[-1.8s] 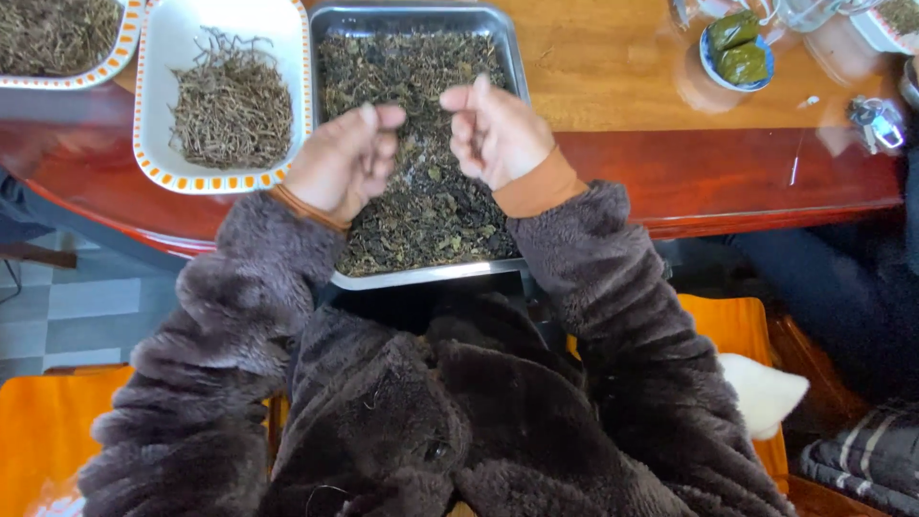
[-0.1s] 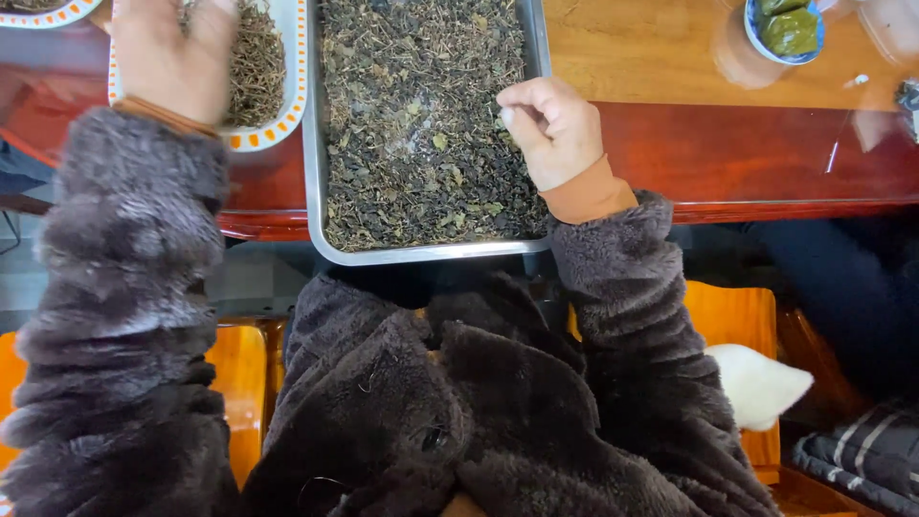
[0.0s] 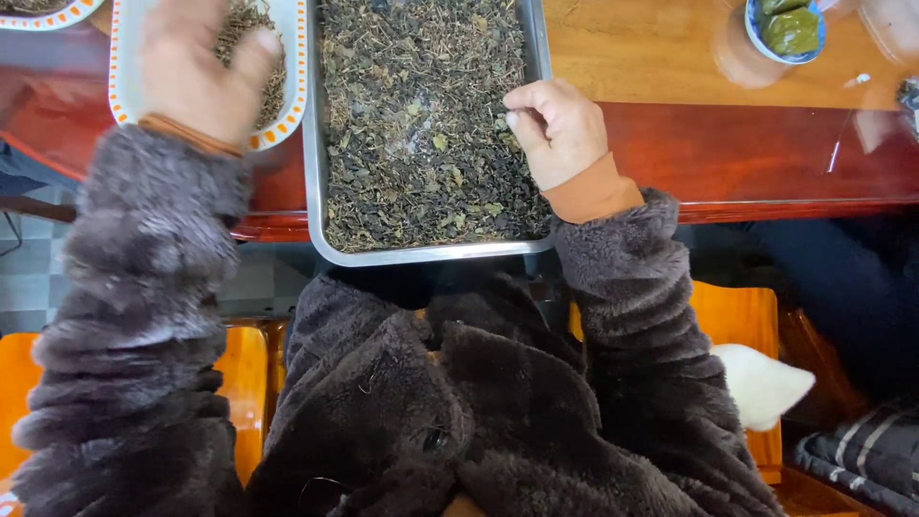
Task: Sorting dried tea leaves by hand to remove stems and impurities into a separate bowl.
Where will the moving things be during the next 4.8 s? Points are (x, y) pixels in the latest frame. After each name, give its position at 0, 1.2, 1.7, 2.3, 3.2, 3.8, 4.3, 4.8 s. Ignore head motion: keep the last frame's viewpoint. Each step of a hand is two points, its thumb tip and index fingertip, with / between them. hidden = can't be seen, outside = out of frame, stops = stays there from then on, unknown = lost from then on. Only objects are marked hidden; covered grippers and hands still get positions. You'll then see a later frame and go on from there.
left hand: (284, 56)/(268, 17) (406, 123)/(409, 103) (409, 134)/(415, 108) (413, 136)/(418, 120) (409, 115)/(408, 124) (401, 109)/(409, 102) (404, 96)/(408, 97) (391, 95)/(396, 81)
right hand: (516, 112)/(505, 103) (438, 125)/(460, 129) (456, 86)/(456, 103) (448, 130)/(454, 125) (457, 95)/(462, 118) (449, 129)/(456, 127) (418, 151)/(416, 130) (443, 116)/(438, 106)

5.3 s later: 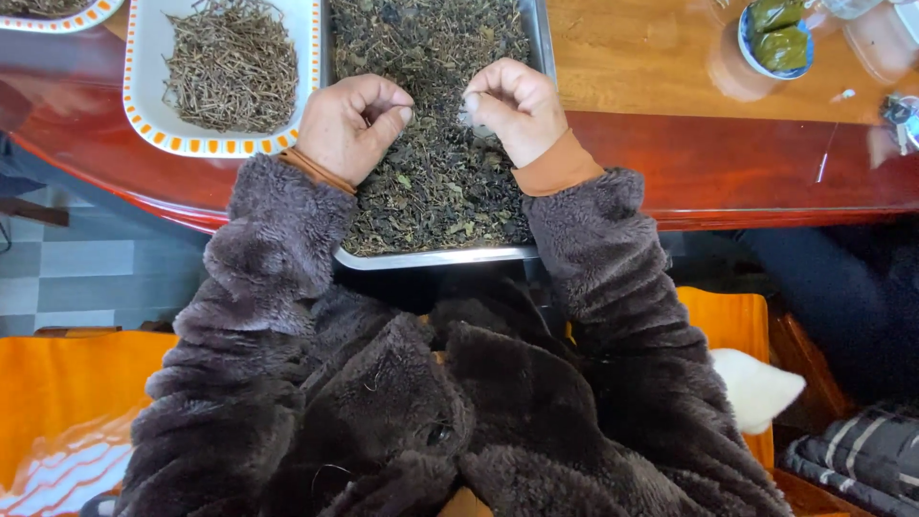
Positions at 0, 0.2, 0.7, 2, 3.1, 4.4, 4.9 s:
left hand: (407, 109)/(409, 111) (400, 119)/(411, 117) (415, 132)/(413, 127) (420, 137)/(411, 138) (429, 137)/(411, 142) (395, 117)/(400, 90) (425, 126)/(428, 123)
right hand: (467, 99)/(469, 102) (473, 90)/(468, 98) (482, 145)/(497, 146) (474, 126)/(469, 130) (469, 84)/(464, 105) (486, 120)/(482, 104) (468, 111)/(470, 114)

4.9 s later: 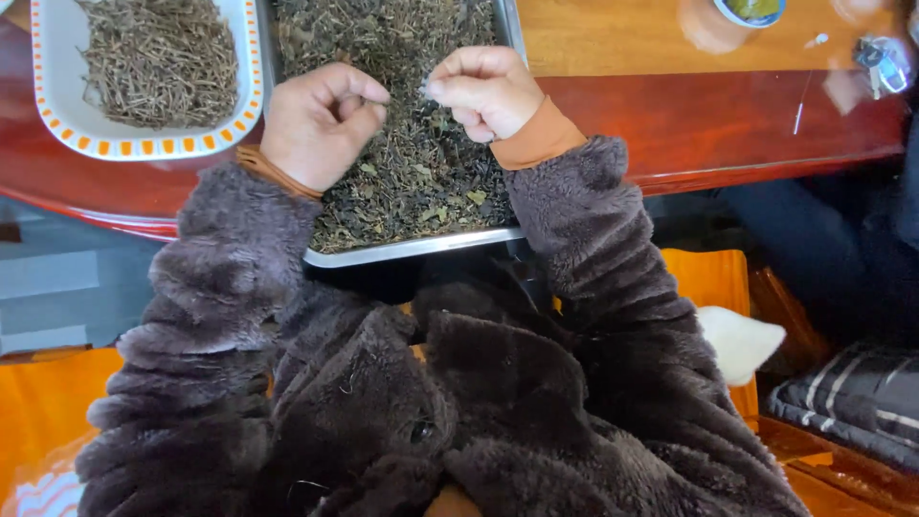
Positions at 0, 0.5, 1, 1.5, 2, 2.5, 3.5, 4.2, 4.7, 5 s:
thin dried tea stem: hidden hidden (400, 104) (402, 117) (398, 106) (376, 113) hidden hidden hidden hidden
left hand: (386, 108)/(389, 105) (400, 131)/(388, 142) (381, 101)/(381, 115) (396, 117)/(390, 124) (391, 104)/(383, 114) (359, 90)/(332, 98) (341, 84)/(352, 51) (387, 106)/(386, 116) (387, 124)/(382, 121) (384, 111)/(386, 120)
right hand: (432, 87)/(434, 91) (449, 86)/(428, 85) (411, 108)/(406, 100) (405, 116)/(410, 121) (408, 97)/(405, 113) (386, 134)/(383, 134) (433, 76)/(416, 49) (417, 97)/(422, 115) (415, 109)/(413, 111) (419, 104)/(417, 109)

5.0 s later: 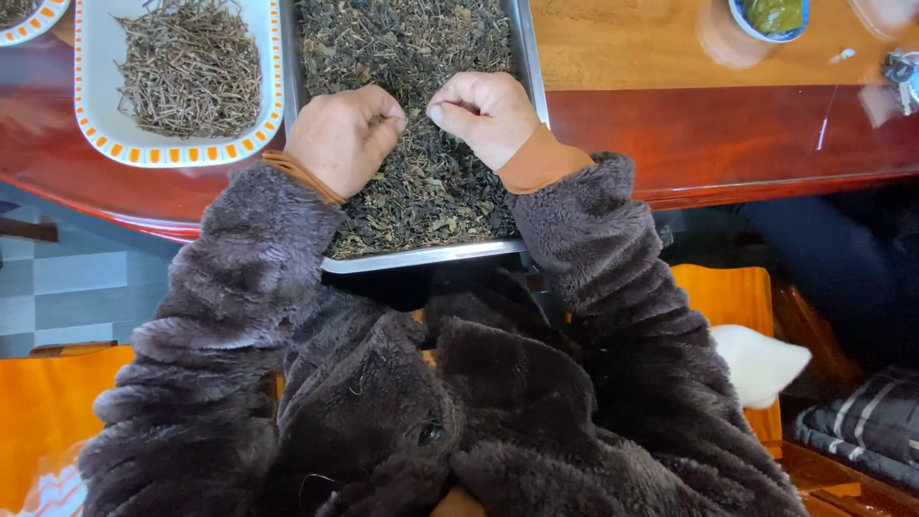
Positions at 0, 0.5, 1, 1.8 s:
dried tea stem with leaf: hidden (417, 152) (414, 121) (410, 120)
left hand: (397, 117)/(399, 127) (419, 151)/(411, 149) (410, 124)/(405, 135) (402, 112)/(390, 136)

